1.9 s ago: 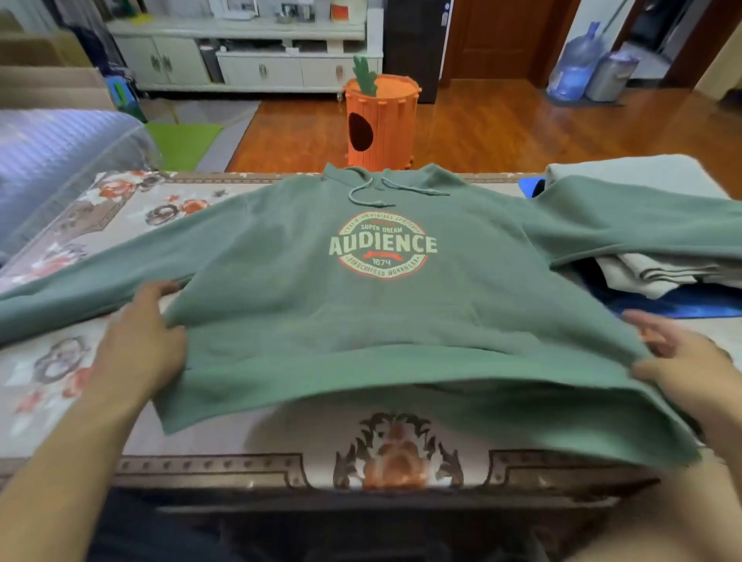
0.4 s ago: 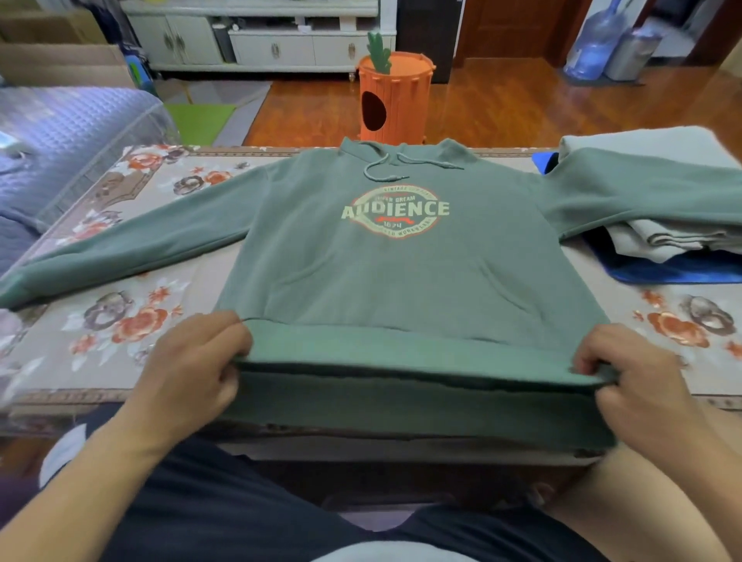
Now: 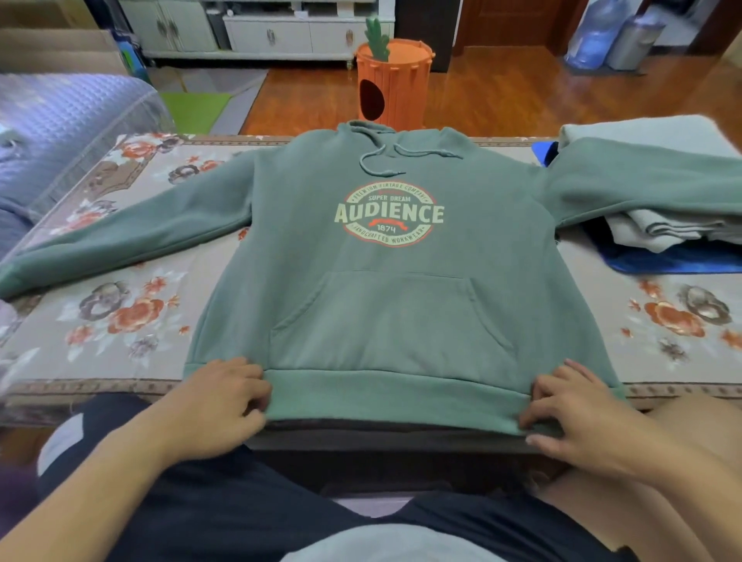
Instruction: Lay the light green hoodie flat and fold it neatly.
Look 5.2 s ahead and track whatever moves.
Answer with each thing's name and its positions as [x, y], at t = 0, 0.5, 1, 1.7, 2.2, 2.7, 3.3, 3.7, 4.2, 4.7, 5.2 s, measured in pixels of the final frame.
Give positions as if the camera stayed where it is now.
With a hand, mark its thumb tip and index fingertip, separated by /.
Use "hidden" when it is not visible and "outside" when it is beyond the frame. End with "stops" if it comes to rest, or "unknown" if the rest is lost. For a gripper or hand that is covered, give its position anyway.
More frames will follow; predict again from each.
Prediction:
light green hoodie: [392, 267] [397, 267] [399, 274] [399, 274] [398, 276] [399, 272] [395, 253] [394, 237] [394, 242] [393, 239] [395, 231]
left hand: [256, 412]/[244, 416] [232, 335]/[243, 294] [312, 282]/[307, 263] [334, 218]/[330, 198] [334, 216]/[330, 196] [335, 216]/[331, 198] [336, 173]/[333, 155] [336, 173]/[331, 154] [337, 172]/[332, 153] [337, 174]/[331, 156] [385, 122]/[368, 118]
right hand: [522, 439]/[526, 429] [600, 327]/[590, 285] [466, 260]/[476, 232] [425, 163]/[424, 143] [376, 179]/[391, 182] [377, 187]/[394, 191] [392, 130]/[397, 127] [428, 100]/[432, 94] [422, 132]/[427, 130] [464, 116]/[462, 121] [471, 132]/[466, 135]

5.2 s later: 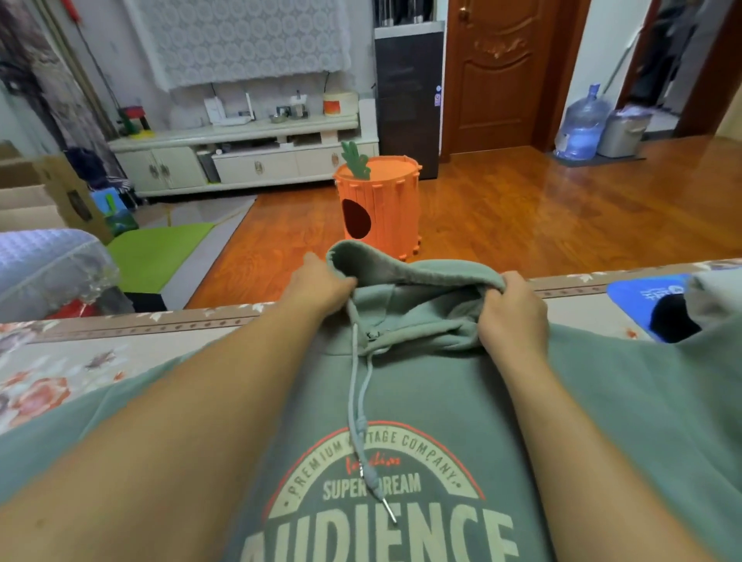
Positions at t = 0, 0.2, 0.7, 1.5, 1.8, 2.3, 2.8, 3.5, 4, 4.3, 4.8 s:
light green hoodie: [388, 463] [390, 456] [377, 467] [381, 477] [379, 479] [381, 483] [405, 552] [405, 542] [409, 537] stops
left hand: [351, 279]/[324, 272] [263, 249]/[262, 233] [246, 367]/[279, 318] [264, 357]/[279, 325] [308, 319]/[302, 278] [242, 300]/[257, 306] [168, 488]/[188, 469] [244, 378]/[263, 396] [242, 421]/[240, 439] [266, 399]/[252, 434] [248, 454]/[258, 443]
right hand: [502, 288]/[493, 293] [540, 285]/[525, 267] [498, 331]/[464, 326] [440, 286]/[459, 235] [451, 295]/[444, 290] [481, 291]/[476, 284] [580, 445]/[559, 448] [497, 363]/[486, 385] [493, 393]/[513, 397] [471, 371]/[509, 387] [521, 424]/[493, 422]

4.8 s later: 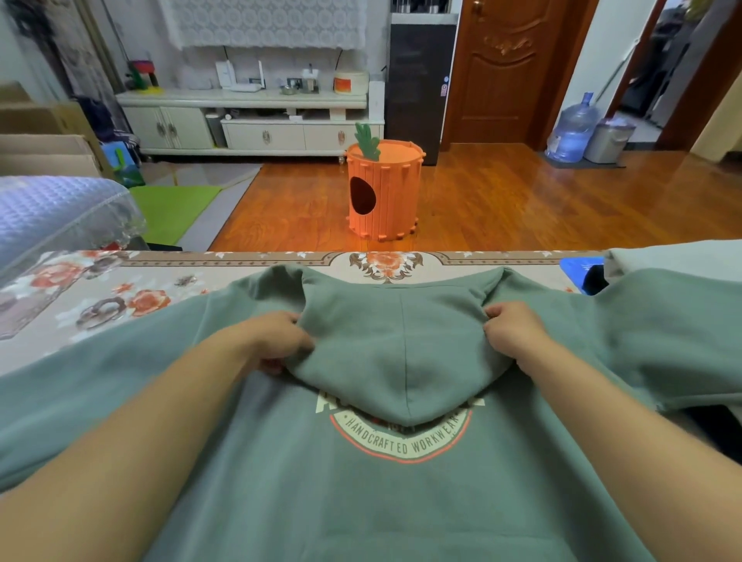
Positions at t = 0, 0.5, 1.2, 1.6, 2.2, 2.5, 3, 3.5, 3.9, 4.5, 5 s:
light green hoodie: [400, 429] [399, 434] [390, 429] [390, 429] [404, 433] [413, 441] [402, 453] [403, 472] [403, 472] [365, 457] [365, 457]
left hand: [318, 335]/[320, 333] [380, 341]/[365, 302] [438, 386]/[422, 341] [569, 413]/[552, 367] [571, 425]/[544, 374] [501, 355]/[496, 332] [312, 350]/[343, 355] [318, 539]/[296, 468] [442, 523]/[436, 454] [438, 533]/[433, 454] outside
right hand: [489, 331]/[472, 331] [427, 324]/[439, 296] [438, 351]/[451, 319] outside outside outside [565, 436]/[541, 362] [657, 421]/[617, 372] [525, 365]/[533, 329] [452, 367]/[465, 336] [94, 426]/[116, 357]

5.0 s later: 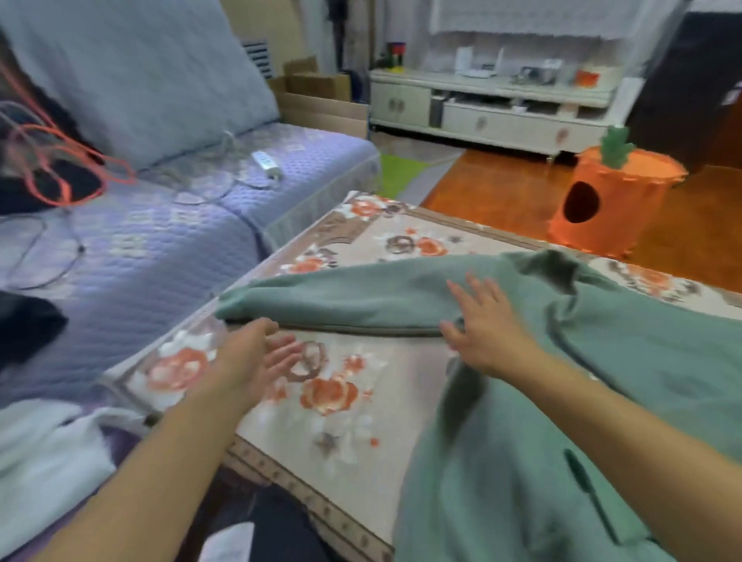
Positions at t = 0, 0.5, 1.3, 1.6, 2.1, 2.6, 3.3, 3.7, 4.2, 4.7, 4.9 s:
light green hoodie: [591, 406] [589, 410] [586, 390] [624, 465] [634, 484] [643, 475] [672, 497] [699, 531] [676, 525] [505, 435] [509, 412]
left hand: [283, 332]/[290, 334] [243, 225]/[231, 219] [313, 195]/[301, 186] [686, 346]/outside [477, 335]/[483, 299] [557, 324]/[560, 301] [609, 374]/[594, 333] [597, 433]/[578, 388] [412, 448]/[396, 459] [333, 338]/[339, 322] [373, 289]/[375, 283]
right hand: [442, 319]/[455, 280] [474, 316]/[486, 297] [464, 275]/[462, 274] outside outside [717, 378]/[716, 348] [648, 412]/[637, 374] [674, 459]/[663, 419] [591, 352]/[595, 320] [571, 295]/[592, 287] [628, 299]/[637, 299]

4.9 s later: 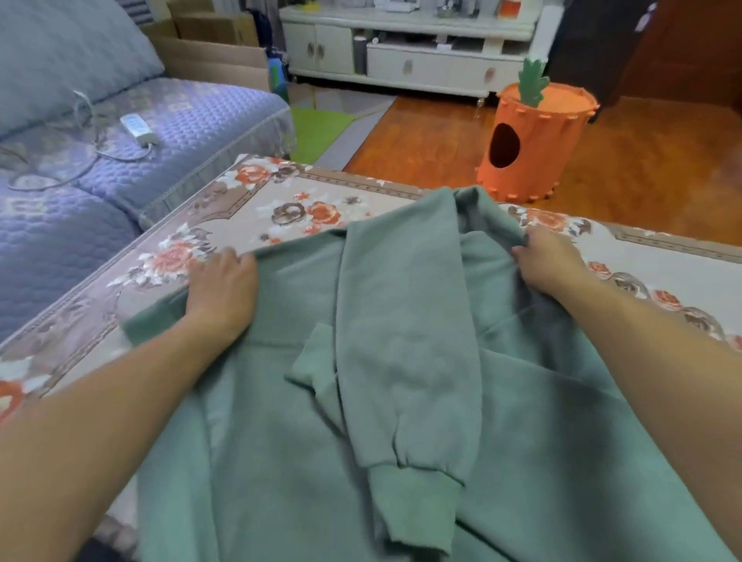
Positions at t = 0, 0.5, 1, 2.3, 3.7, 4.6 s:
light green hoodie: [394, 388] [536, 411] [560, 443] [586, 460] [582, 455] [621, 534]
left hand: [233, 274]/[239, 266] [431, 296]/[420, 265] [306, 416]/[286, 397] outside [283, 545]/[359, 486] [281, 480]/[316, 452]
right hand: [514, 247]/[524, 246] [642, 349]/[650, 314] [694, 474]/[715, 438] outside outside/[711, 557] outside

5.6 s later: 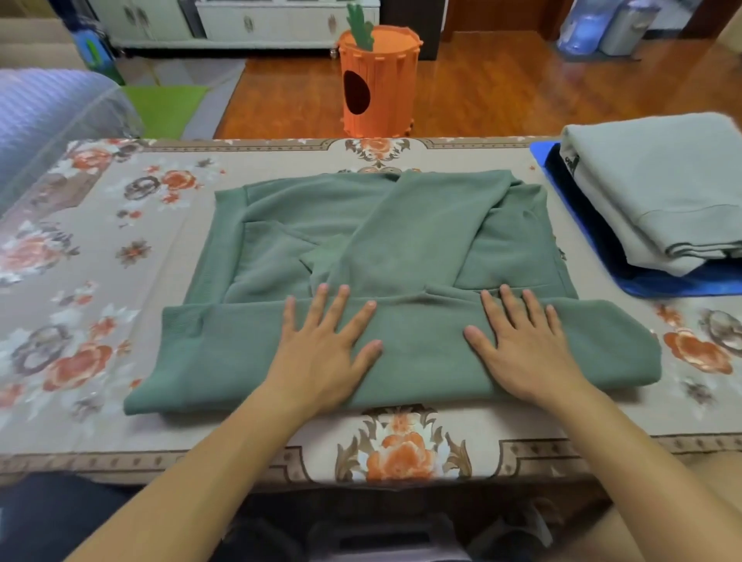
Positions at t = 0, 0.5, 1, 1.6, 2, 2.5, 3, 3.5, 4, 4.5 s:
light green hoodie: [388, 295] [391, 296] [388, 293] [382, 302] [383, 299] [381, 291] [378, 288] [390, 314] [403, 310] [418, 302]
left hand: [379, 341]/[371, 295] [271, 341]/[257, 300] [338, 300]/[327, 268] [336, 263]/[333, 236] [317, 182]/[306, 173] [300, 189]/[286, 182] [239, 183]/[236, 177] [221, 300]/[263, 273] [428, 253]/[441, 219] [424, 193]/[417, 214]
right hand: [471, 324]/[487, 286] [468, 314]/[483, 280] [478, 292]/[495, 264] [425, 174]/[431, 174] [428, 177]/[433, 175] [440, 189]/[445, 177] [503, 176]/[507, 165] [517, 289]/[508, 271] [544, 216]/[509, 200] [495, 232]/[495, 170]

